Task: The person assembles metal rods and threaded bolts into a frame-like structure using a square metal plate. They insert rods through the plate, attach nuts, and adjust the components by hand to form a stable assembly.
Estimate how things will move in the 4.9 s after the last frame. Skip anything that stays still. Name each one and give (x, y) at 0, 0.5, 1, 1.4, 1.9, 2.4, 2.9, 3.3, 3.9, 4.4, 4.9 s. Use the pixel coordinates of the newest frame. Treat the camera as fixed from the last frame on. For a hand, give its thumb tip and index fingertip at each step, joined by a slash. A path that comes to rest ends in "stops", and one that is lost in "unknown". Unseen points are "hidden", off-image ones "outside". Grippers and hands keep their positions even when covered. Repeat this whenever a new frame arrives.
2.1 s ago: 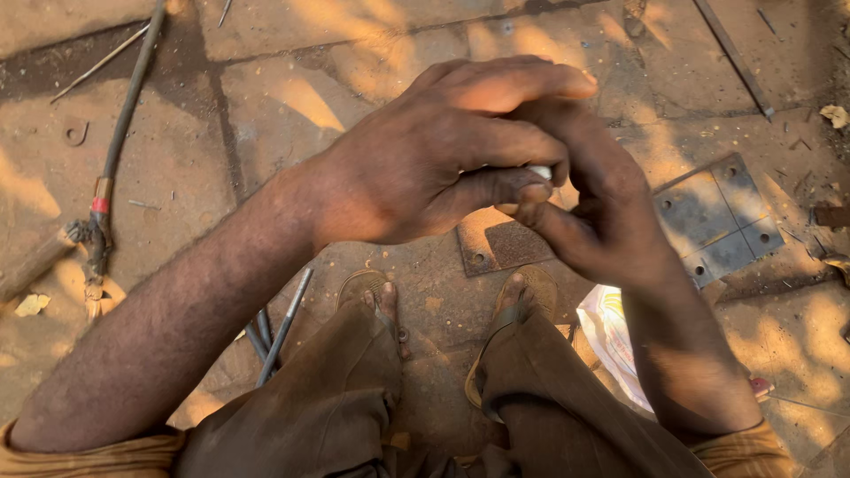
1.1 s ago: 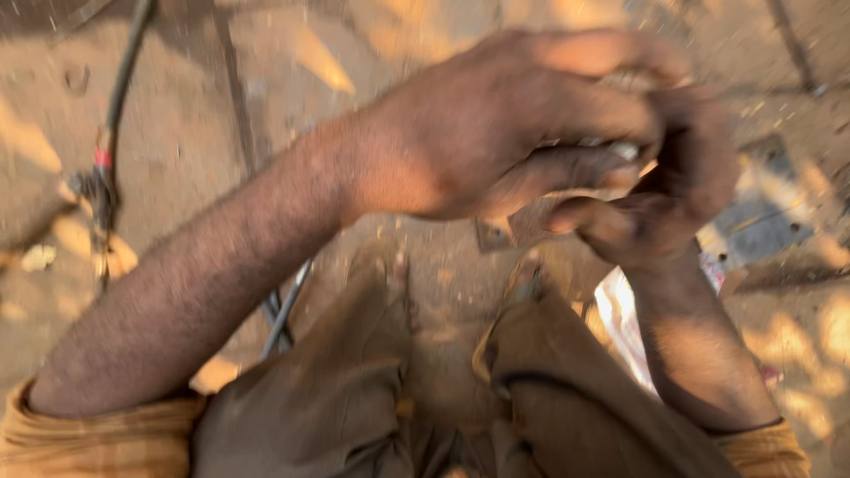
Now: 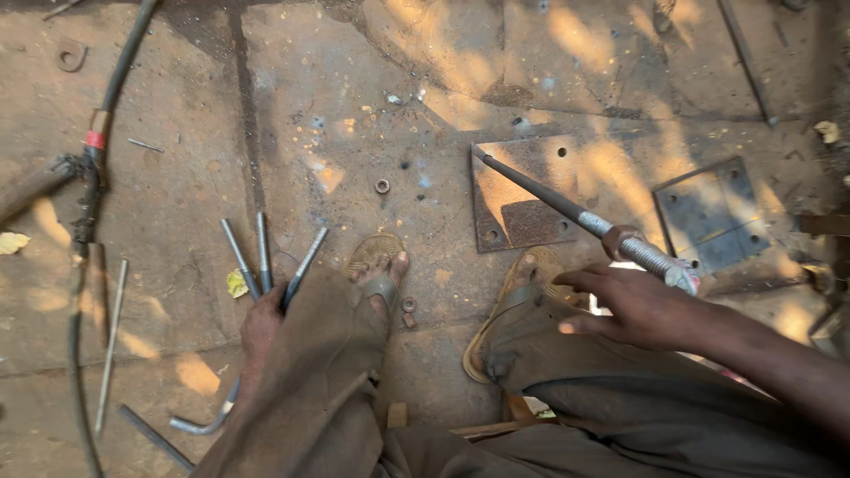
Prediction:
rusty square metal plate: (526, 193) (526, 193) (526, 193) (523, 197) (457, 177) (412, 200) (440, 176) (449, 179) (456, 193) stops
L-shaped threaded anchor bolt: (564, 207) (564, 207) (564, 207) (602, 181) (676, 137) (532, 157) (532, 145) stops
L-shaped threaded anchor bolt: (272, 316) (290, 322) (290, 268) (303, 260) (303, 260) (303, 260) (303, 260) (303, 260) (303, 260) (330, 261) (317, 312)
rusty hex nut: (620, 243) (620, 243) (620, 243) (687, 196) outside (669, 153) (654, 156) stops
left hand: (298, 299)/(289, 283) (310, 305)/(306, 277) (337, 212)/(332, 187) (480, 211)/(471, 204) (463, 198)/(455, 190) (431, 198)/(417, 198) (460, 237)/(431, 175) (479, 252)/(443, 182) (461, 274)/(442, 213) (338, 266)/(329, 243) (332, 319)/(331, 293)
right hand: (563, 334)/(553, 280) (534, 354)/(520, 305) (523, 247)/(543, 214) (578, 139)/(561, 187) (825, 90)/(773, 143) (606, 138)/(600, 147) (540, 174)/(532, 163) (469, 259)/(476, 203) (566, 274)/(555, 236) (689, 225)/(694, 185) (724, 215)/(737, 187)

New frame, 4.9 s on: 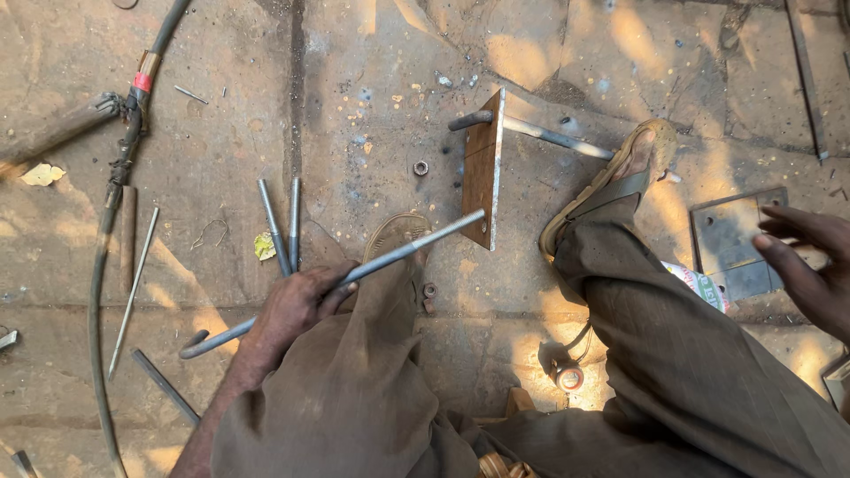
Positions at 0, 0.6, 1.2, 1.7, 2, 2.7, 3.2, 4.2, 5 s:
L-shaped threaded anchor bolt: (339, 281) (342, 282) (334, 254) (336, 251) (335, 256) (345, 254) (339, 256) (357, 248) (379, 240)
left hand: (354, 290)/(355, 265) (353, 289)/(359, 265) (348, 269)/(355, 243) (362, 264)/(367, 239) (359, 267)/(365, 248) (356, 265)/(360, 243) (357, 266)/(367, 242) (397, 260)/(397, 240) (405, 244)/(395, 245)
right hand: (757, 239)/(772, 213) (666, 260)/(665, 227) (805, 222)/(803, 206) (755, 219)/(756, 205) (787, 223)/(780, 213) (783, 223)/(777, 214) (781, 222)/(776, 213) (710, 211)/(715, 198) (390, 167)/(393, 161)

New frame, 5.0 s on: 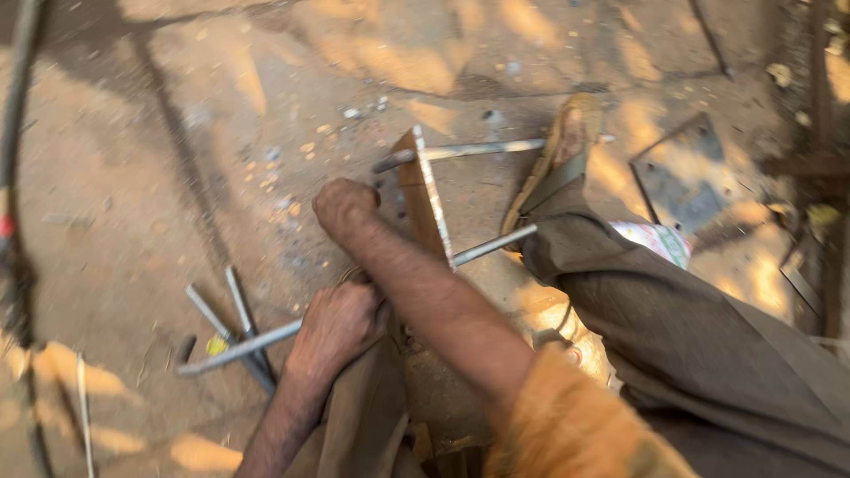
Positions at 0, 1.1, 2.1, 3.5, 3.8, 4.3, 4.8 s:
L-shaped threaded anchor bolt: (356, 307) (412, 285) (400, 285) (403, 280) (402, 265) stops
rusty hex nut: hidden (634, 280) (582, 251) (552, 250) (561, 243) (566, 239) hidden
left hand: (386, 302)/(374, 304) (421, 294)/(421, 262) (417, 295)/(406, 276) (402, 284)/(397, 268) (390, 275)/(387, 257) stops
right hand: (337, 214)/(338, 205) (661, 288)/(649, 267) (585, 245)/(582, 262) (646, 283)/(586, 251) (573, 245)/(553, 225) (651, 278)/(586, 229) (546, 218)/(551, 245)

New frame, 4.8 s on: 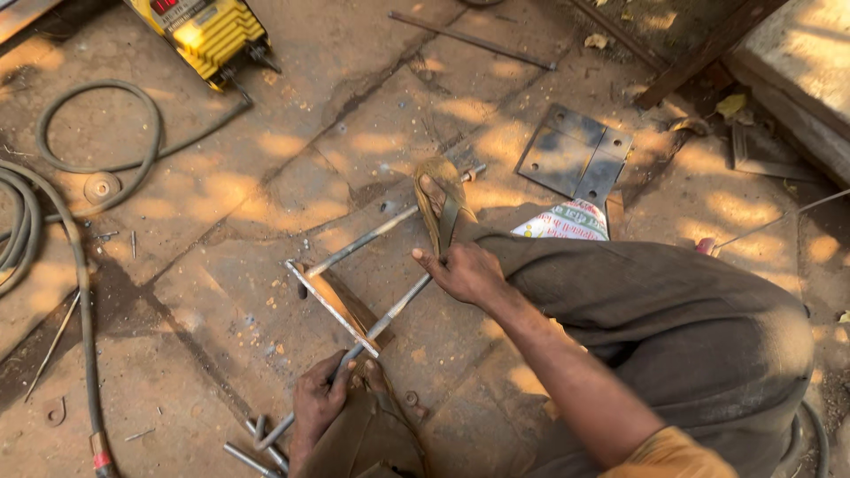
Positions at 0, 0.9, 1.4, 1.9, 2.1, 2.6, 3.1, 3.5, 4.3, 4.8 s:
L-shaped threaded anchor bolt: (355, 352) (354, 366) (353, 373) (352, 373) (357, 371) (357, 377) (360, 365) (383, 365) (392, 362) (376, 372)
rusty hex nut: hidden hidden hidden (467, 276) (453, 269) (448, 273) (453, 262) (457, 261) (448, 255) (453, 264)
left hand: (351, 365)/(346, 351) (357, 373)/(348, 359) (363, 376)/(350, 363) (365, 376)/(352, 364) (366, 377)/(356, 363) (370, 379)/(356, 365) (368, 371)/(355, 357) (238, 427)/(223, 437) (265, 446)/(290, 465) (251, 456)/(240, 452)
right hand: (426, 261)/(455, 275) (442, 255)/(467, 273) (435, 258)/(452, 261) (438, 254)/(468, 270) (436, 267)/(460, 265) (436, 270)/(460, 266) (458, 279)/(449, 261) (459, 277)/(454, 261) (437, 255)/(452, 262) (448, 269)/(457, 269)

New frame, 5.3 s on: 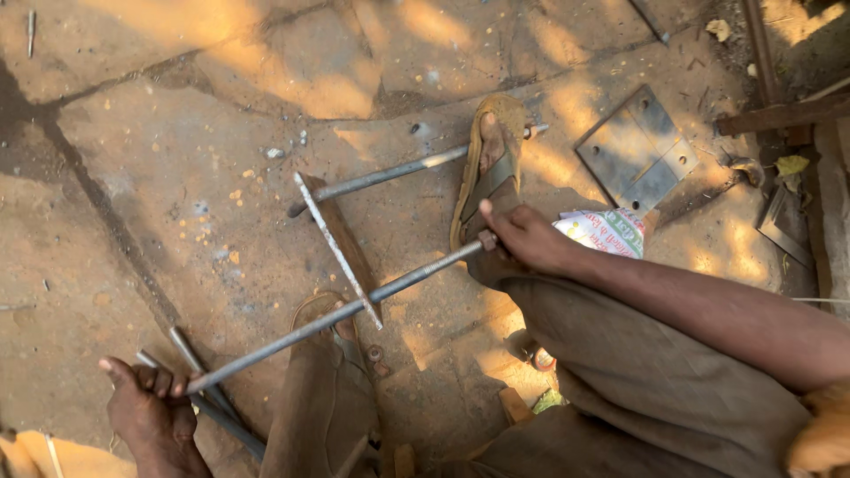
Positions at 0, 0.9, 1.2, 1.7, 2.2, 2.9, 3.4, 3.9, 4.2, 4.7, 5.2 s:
L-shaped threaded anchor bolt: (343, 313) (355, 305) (352, 297) (351, 300) (346, 306) (359, 307) stops
rusty hex nut: (487, 240) (494, 236) (491, 230) (489, 236) (481, 246) (489, 256) (487, 255) (485, 256) (486, 253) (483, 256) (474, 261)
left hand: (100, 370)/(147, 389) (120, 342)/(171, 375) (110, 339)/(159, 369) (102, 334)/(161, 368) (101, 320)/(148, 331) (106, 321)/(160, 362) (103, 324)/(152, 368) (101, 322)/(147, 364) (99, 323)/(145, 357) (102, 317)/(150, 357) (94, 318)/(142, 361)
right hand: (489, 212)/(497, 248) (574, 230)/(515, 213) (569, 257)/(506, 235) (559, 244)/(504, 226) (551, 248)/(497, 236) (560, 257)/(511, 251) (557, 253)/(507, 246) (549, 260)/(499, 253) (549, 255)/(491, 232) (550, 265)/(499, 249) (541, 259)/(491, 249)

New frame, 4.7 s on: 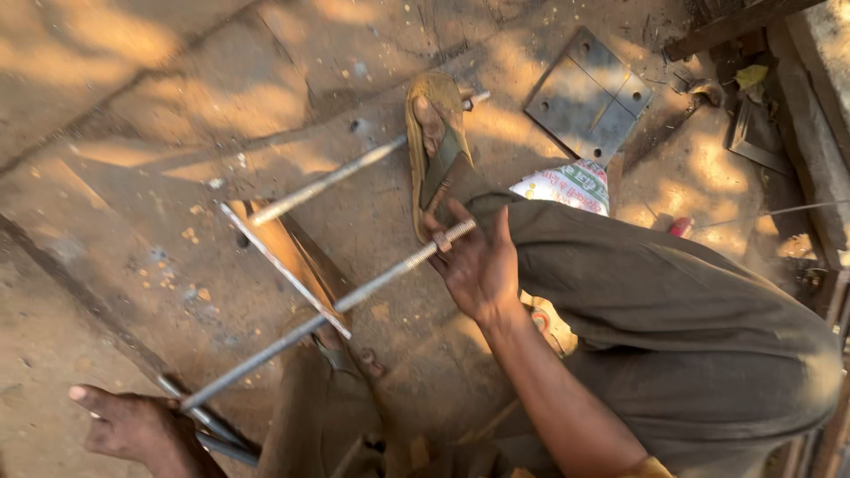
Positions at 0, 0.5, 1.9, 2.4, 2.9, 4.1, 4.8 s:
L-shaped threaded anchor bolt: (329, 313) (324, 317) (367, 277) (397, 258) (390, 257) (357, 268) (357, 268)
L-shaped threaded anchor bolt: (226, 449) (226, 449) (226, 449) (226, 449) (226, 449) (226, 449) outside
rusty hex nut: (442, 240) (436, 247) (479, 199) (500, 169) (478, 169) (431, 167) (431, 167)
left hand: (73, 396)/(136, 419) (63, 400)/(128, 427) (164, 337)/(195, 343) (251, 319)/(276, 333) (257, 325)/(280, 331) outside outside
right hand: (506, 235)/(456, 230) (497, 230)/(450, 231) (635, 263)/(591, 270) outside outside (453, 312)/(424, 292) (406, 283)/(401, 258)

